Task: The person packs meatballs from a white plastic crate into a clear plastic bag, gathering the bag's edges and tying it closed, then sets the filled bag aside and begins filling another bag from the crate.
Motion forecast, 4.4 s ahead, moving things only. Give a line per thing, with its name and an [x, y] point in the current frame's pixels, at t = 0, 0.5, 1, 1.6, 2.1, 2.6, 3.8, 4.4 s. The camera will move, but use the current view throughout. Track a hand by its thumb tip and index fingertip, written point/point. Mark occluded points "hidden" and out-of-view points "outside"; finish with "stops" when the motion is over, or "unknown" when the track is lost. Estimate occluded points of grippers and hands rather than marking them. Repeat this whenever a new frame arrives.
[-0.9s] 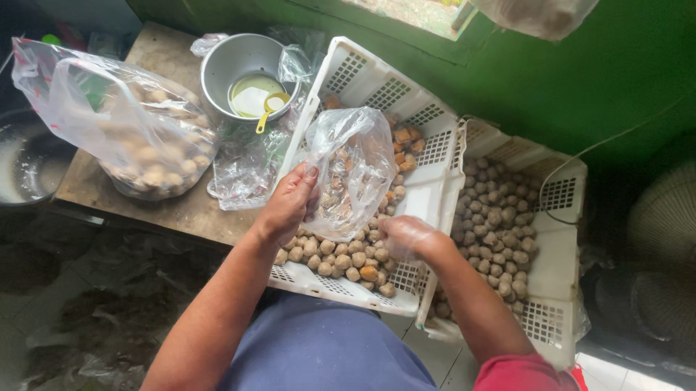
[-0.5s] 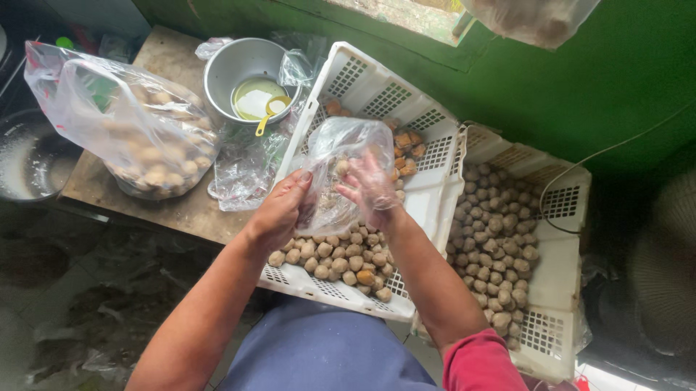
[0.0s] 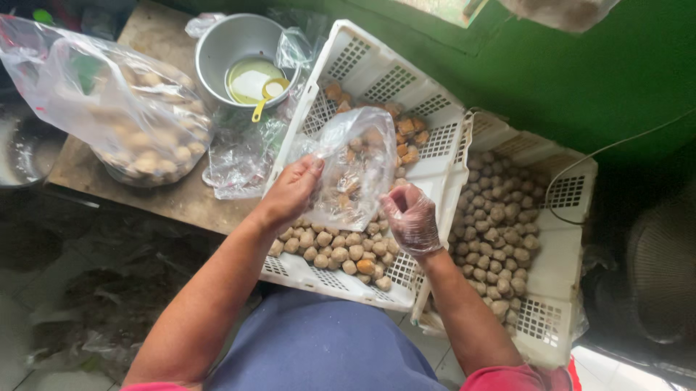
small clear plastic bag: [348, 168] [348, 170] [349, 172] [349, 177] [352, 184] [350, 191] [345, 174] [336, 175]
left hand: [321, 162]/[330, 169] [318, 165]/[330, 171] [326, 164]/[331, 177] [319, 161]/[336, 164] [321, 173]/[331, 181] [305, 181]/[314, 191] [314, 175]/[334, 180] [308, 169]/[320, 188]
right hand: [380, 202]/[386, 203] [342, 258]/[343, 224] [350, 251]/[366, 239] [367, 169]/[399, 140] [386, 206]/[416, 168] [390, 218]/[423, 179] [343, 261]/[336, 251] [360, 172]/[374, 141]

